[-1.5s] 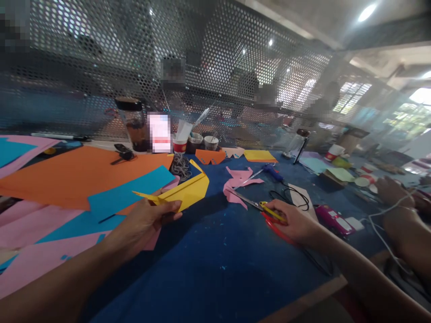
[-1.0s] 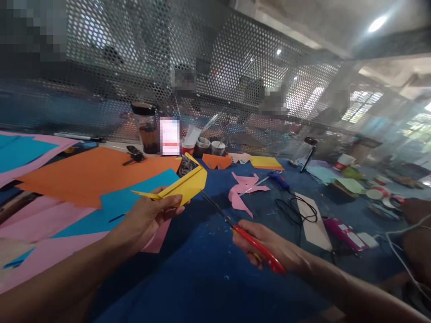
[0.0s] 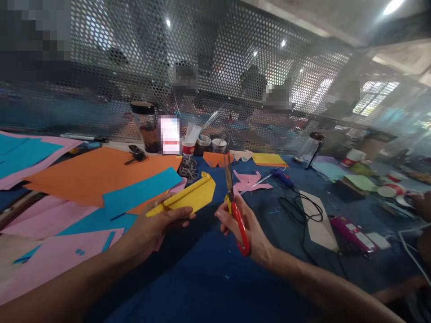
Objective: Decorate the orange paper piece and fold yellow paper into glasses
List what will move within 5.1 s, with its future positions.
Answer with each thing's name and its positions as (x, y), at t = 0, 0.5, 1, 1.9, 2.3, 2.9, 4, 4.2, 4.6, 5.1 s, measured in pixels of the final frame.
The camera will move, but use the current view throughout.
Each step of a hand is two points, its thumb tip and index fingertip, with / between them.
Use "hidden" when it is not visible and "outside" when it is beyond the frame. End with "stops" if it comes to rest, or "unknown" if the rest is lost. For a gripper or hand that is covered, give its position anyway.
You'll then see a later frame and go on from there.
yellow folded paper glasses: (192, 196) (180, 182) (182, 185) (186, 187) (186, 187) (187, 187) (187, 187) (187, 187) (182, 185) (189, 196)
scissors with red and yellow handles: (233, 205) (226, 230) (225, 232) (221, 233) (221, 233) (221, 234) (222, 234) (222, 234) (232, 233) (255, 222)
left hand: (195, 208)/(190, 198) (181, 194)/(176, 181) (185, 196)/(178, 186) (188, 199)/(184, 185) (189, 199)/(184, 185) (189, 200)/(185, 186) (189, 200)/(184, 185) (189, 200)/(185, 185) (184, 197)/(180, 183) (190, 207)/(186, 188)
right hand: (215, 214)/(222, 212) (215, 252)/(233, 247) (209, 248)/(231, 248) (209, 250)/(230, 249) (210, 251)/(230, 252) (210, 247)/(231, 252) (209, 245)/(230, 253) (209, 248)/(230, 253) (223, 250)/(244, 247) (262, 231)/(258, 221)

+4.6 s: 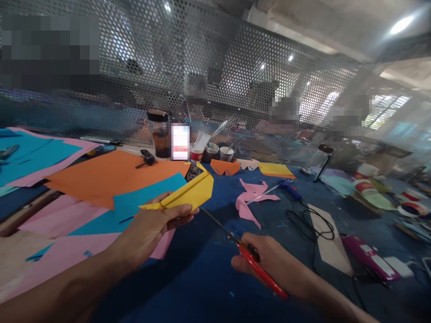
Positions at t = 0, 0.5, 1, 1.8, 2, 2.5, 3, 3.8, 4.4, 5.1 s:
yellow folded paper glasses: (191, 192) (197, 203) (206, 218) (211, 218) (214, 220) (209, 234) (199, 242) (201, 240) stops
scissors with red and yellow handles: (241, 246) (262, 235) (268, 237) stops
left hand: (193, 205)/(188, 190) (198, 215)/(194, 195) (207, 232)/(205, 215) (213, 235)/(212, 221) (211, 248)/(216, 221) (194, 215)/(208, 217) (214, 240)/(214, 230) (214, 236)/(210, 228) (213, 235)/(207, 227) (215, 238)/(206, 229)
right hand: (229, 263)/(251, 262) (269, 245)/(265, 234) (222, 245)/(217, 239) (224, 235)/(219, 234) (226, 229)/(224, 229) (223, 236)/(222, 235) (215, 244)/(214, 242) (217, 237)/(216, 237) (217, 235)/(217, 237) (219, 233)/(220, 234)

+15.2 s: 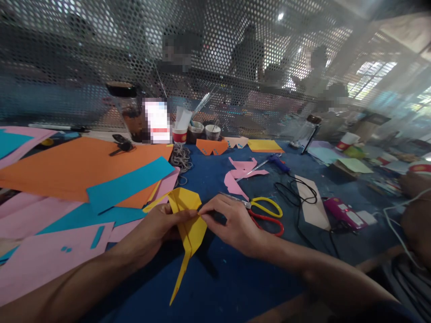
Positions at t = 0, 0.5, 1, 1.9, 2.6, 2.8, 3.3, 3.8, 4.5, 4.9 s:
left hand: (201, 210)/(197, 210) (200, 210)/(196, 210) (200, 210)/(195, 211) (202, 211)/(194, 207) (203, 212)/(196, 210) (203, 210)/(196, 208) (202, 212)/(195, 209) (202, 210)/(196, 209) (206, 218)/(199, 215) (202, 217)/(198, 215)

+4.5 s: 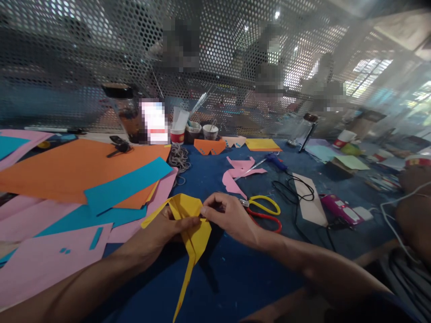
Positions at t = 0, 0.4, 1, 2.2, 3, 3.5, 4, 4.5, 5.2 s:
yellow folded paper glasses: (193, 226) (191, 226) (191, 224) (190, 225) (190, 223) (191, 227) (192, 230) (177, 209) (197, 205)
left hand: (204, 216)/(197, 215) (200, 216)/(196, 214) (201, 214)/(195, 212) (201, 215)/(195, 213) (200, 214)/(193, 211) (202, 216)/(196, 215) (203, 219)/(199, 217) (196, 209)/(195, 208) (192, 200)/(194, 193)
right hand: (200, 209)/(203, 213) (200, 209)/(203, 214) (200, 215)/(202, 218) (201, 212)/(202, 221) (202, 214)/(202, 219) (200, 215)/(203, 215) (202, 212)/(204, 217) (207, 213)/(201, 209) (219, 199)/(210, 191)

